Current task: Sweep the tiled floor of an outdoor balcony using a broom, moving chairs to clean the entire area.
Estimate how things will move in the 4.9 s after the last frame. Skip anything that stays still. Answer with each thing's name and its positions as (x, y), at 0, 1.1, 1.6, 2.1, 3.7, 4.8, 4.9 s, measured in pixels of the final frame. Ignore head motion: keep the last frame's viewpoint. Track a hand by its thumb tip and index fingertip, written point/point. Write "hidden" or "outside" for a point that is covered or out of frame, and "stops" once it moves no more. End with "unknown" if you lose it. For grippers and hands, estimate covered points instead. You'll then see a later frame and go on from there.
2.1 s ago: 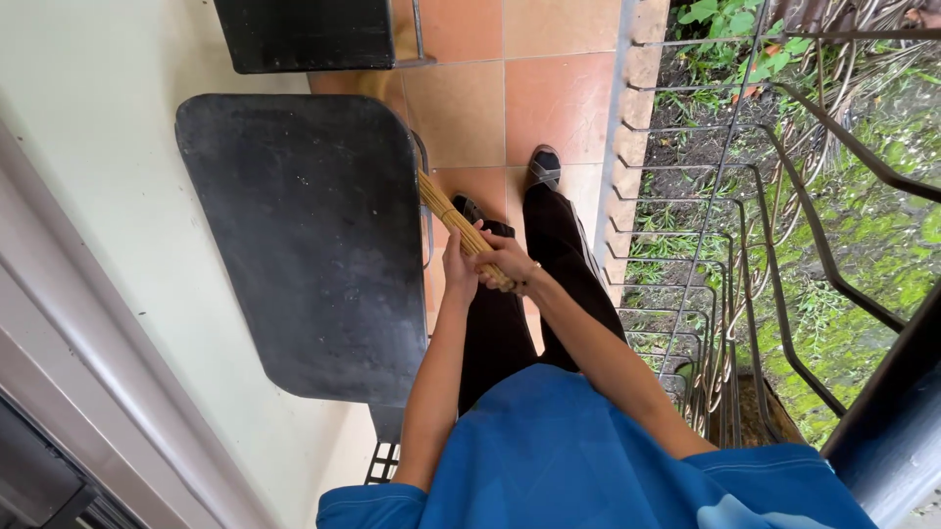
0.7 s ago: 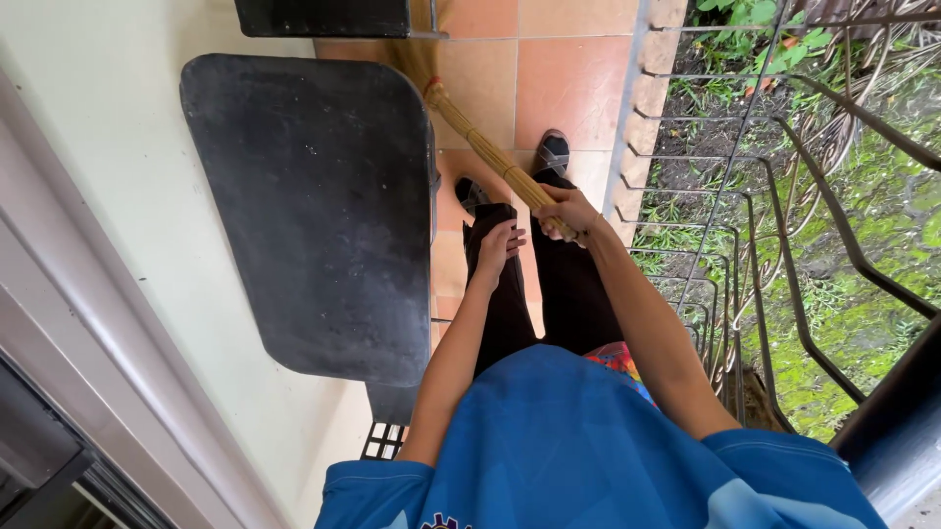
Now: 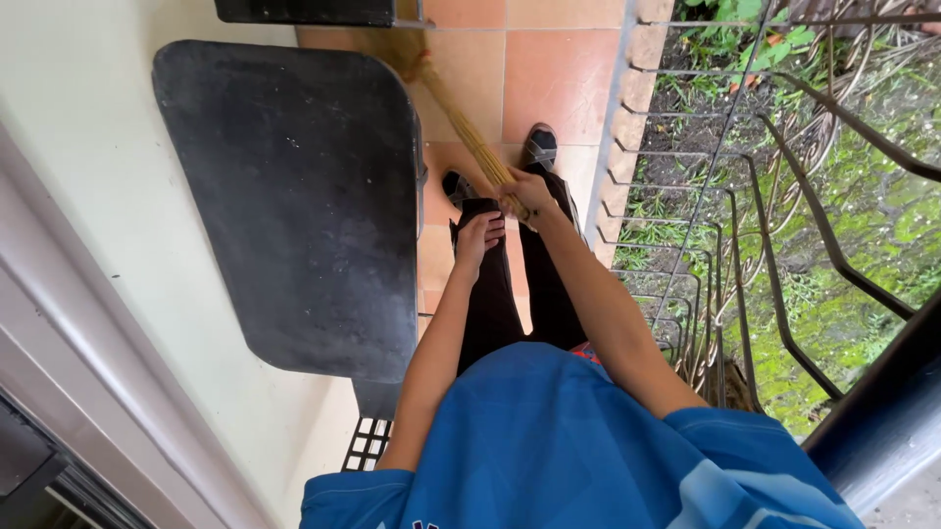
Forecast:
straw broom: (444, 98) (550, 114) (573, 86) (598, 43) outside outside outside
black metal lattice-back chair: (309, 10) (309, 10) (309, 10) (309, 10) (309, 10) outside outside
left hand: (484, 214)/(499, 214) (494, 188)/(500, 192) (509, 193)/(512, 198) (493, 173)/(498, 178) unknown
right hand: (498, 190)/(497, 165) (605, 207)/(604, 184) (565, 234)/(596, 179) (604, 142)/(607, 121) outside outside outside

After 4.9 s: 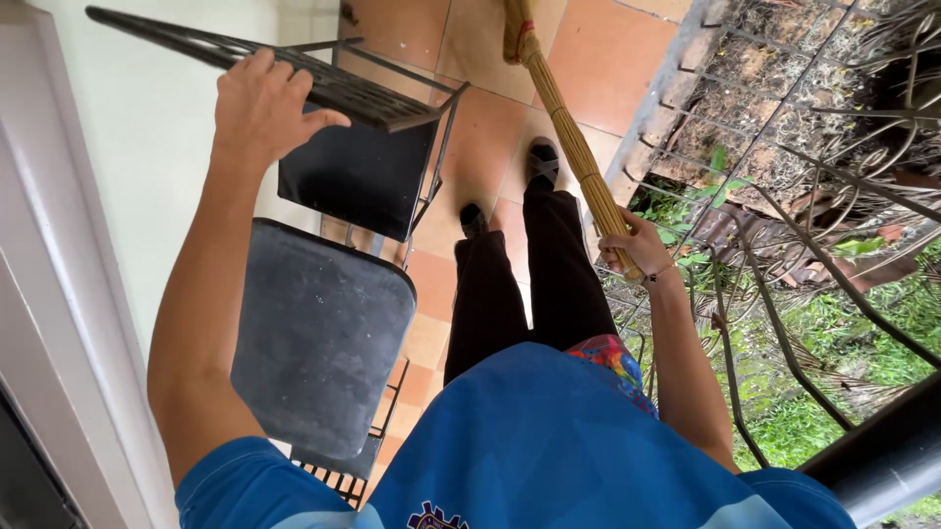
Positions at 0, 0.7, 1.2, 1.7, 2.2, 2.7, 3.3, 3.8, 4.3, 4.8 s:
straw broom: (543, 81) (511, 54) (602, 21) (588, 125) (468, 135) (484, 128) (452, 168) (499, 146) (572, 171) (507, 157)
black metal lattice-back chair: (353, 132) (332, 152) (334, 153) (333, 132) (340, 148) (330, 153) (338, 158) (341, 163) (358, 147) (374, 133)
left hand: (344, 125)/(287, 100) (310, 222)/(268, 197) (315, 226)/(265, 193) (322, 191)/(276, 157) (308, 222)/(264, 182) (308, 214)/(263, 185) (304, 221)/(268, 186) (308, 184)/(263, 149) (345, 116)/(284, 95) (381, 77)/(321, 52)
right hand: (601, 241)/(598, 209) (602, 192)/(598, 153) (757, 108)/(778, 113) (747, 171)/(731, 148) (562, 194)/(563, 180) (564, 249)/(565, 215) (533, 252)/(529, 224) (542, 270)/(555, 245) (557, 299)/(576, 283) (539, 296)/(538, 289)

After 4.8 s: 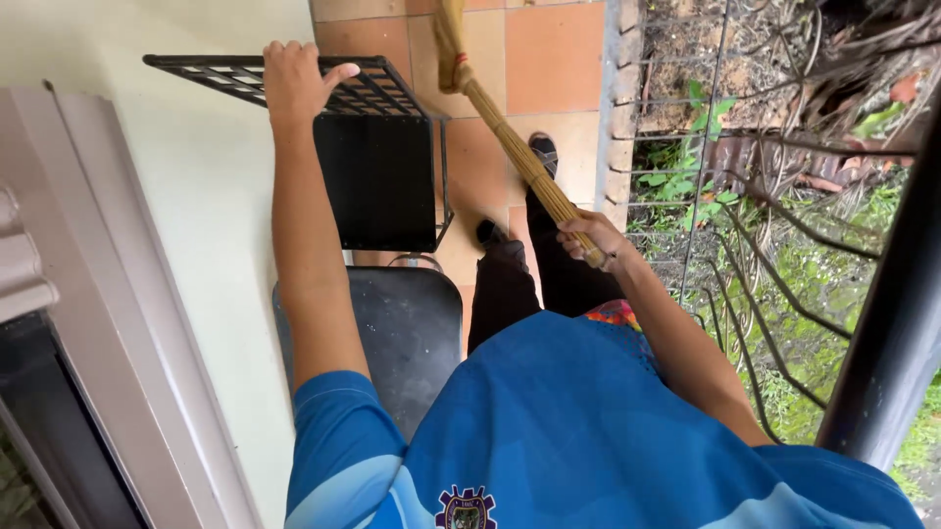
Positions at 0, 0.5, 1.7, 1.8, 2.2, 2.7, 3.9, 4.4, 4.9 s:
straw broom: (485, 106) (612, 69) outside outside outside outside outside outside outside
black metal lattice-back chair: (370, 144) (379, 117) (312, 41) stops
left hand: (359, 73)/(307, 73) (370, 72)/(319, 72) (368, 64)/(321, 59) (367, 63)/(320, 57) (369, 77)/(320, 70) (376, 51)/(351, 63) (371, 56)/(355, 72) (370, 70)/(354, 89) outside
right hand: (563, 224)/(561, 222) (608, 155)/(616, 154) (537, 101)/(533, 98) (500, 97)/(499, 100) (531, 66)/(534, 78) (513, 65)/(513, 52) (485, 3)/outside outside outside

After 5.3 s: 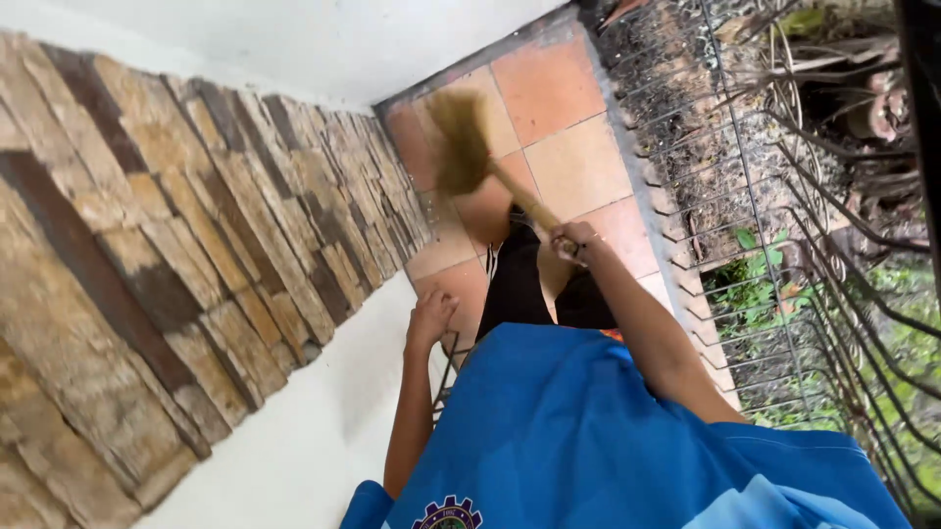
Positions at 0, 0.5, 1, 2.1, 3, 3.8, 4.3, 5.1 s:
straw broom: (503, 176) (552, 124) (622, 197) outside (738, 516) (713, 509) outside outside
left hand: (457, 296)/(449, 296) (492, 240)/(483, 234) (524, 226)/(514, 221) (736, 410)/(735, 394) (744, 423)/(740, 409) (755, 454)/(750, 437) outside/(728, 517) outside
right hand: (547, 235)/(551, 238) (573, 264)/(580, 259) (597, 299)/(602, 294) outside (644, 479)/(637, 477) (666, 486)/(660, 485) outside outside

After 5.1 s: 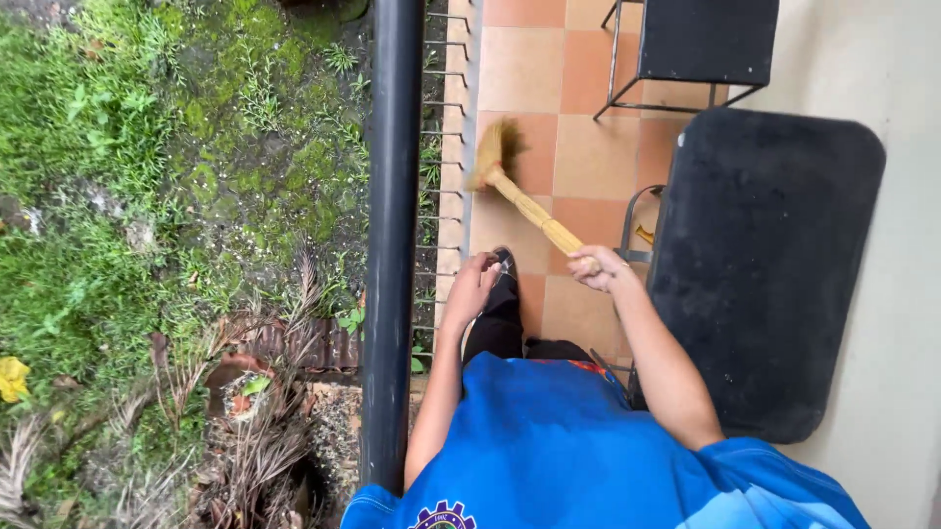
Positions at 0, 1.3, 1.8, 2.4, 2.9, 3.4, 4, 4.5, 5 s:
straw broom: (510, 191) (585, 51) (570, 42) outside outside outside outside outside outside
left hand: (498, 267)/(495, 259) (571, 105)/(567, 110) (557, 116)/(553, 123) (659, 42)/(652, 70) outside outside outside outside outside
right hand: (572, 254)/(575, 253) (614, 148)/(618, 144) (618, 114)/(621, 111) (633, 57)/(647, 36) outside outside outside outside outside

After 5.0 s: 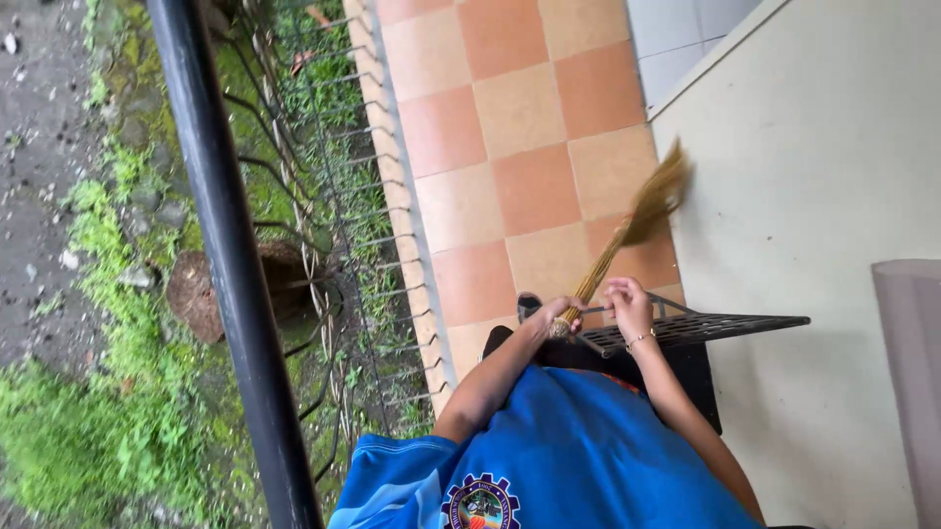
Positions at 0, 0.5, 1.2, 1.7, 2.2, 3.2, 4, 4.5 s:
straw broom: (612, 250) (434, 197) (605, 116) (423, 90) (567, 14) outside outside outside
left hand: (585, 304)/(583, 307) (491, 240)/(485, 242) (574, 193)/(571, 197) (474, 136)/(473, 143) (580, 53)/(580, 59) outside outside outside
right hand: (611, 288)/(610, 281) (599, 267)/(597, 261) (596, 221)/(593, 218) (575, 171)/(571, 168) (621, 91)/(619, 87) (656, 46)/(650, 47) outside outside

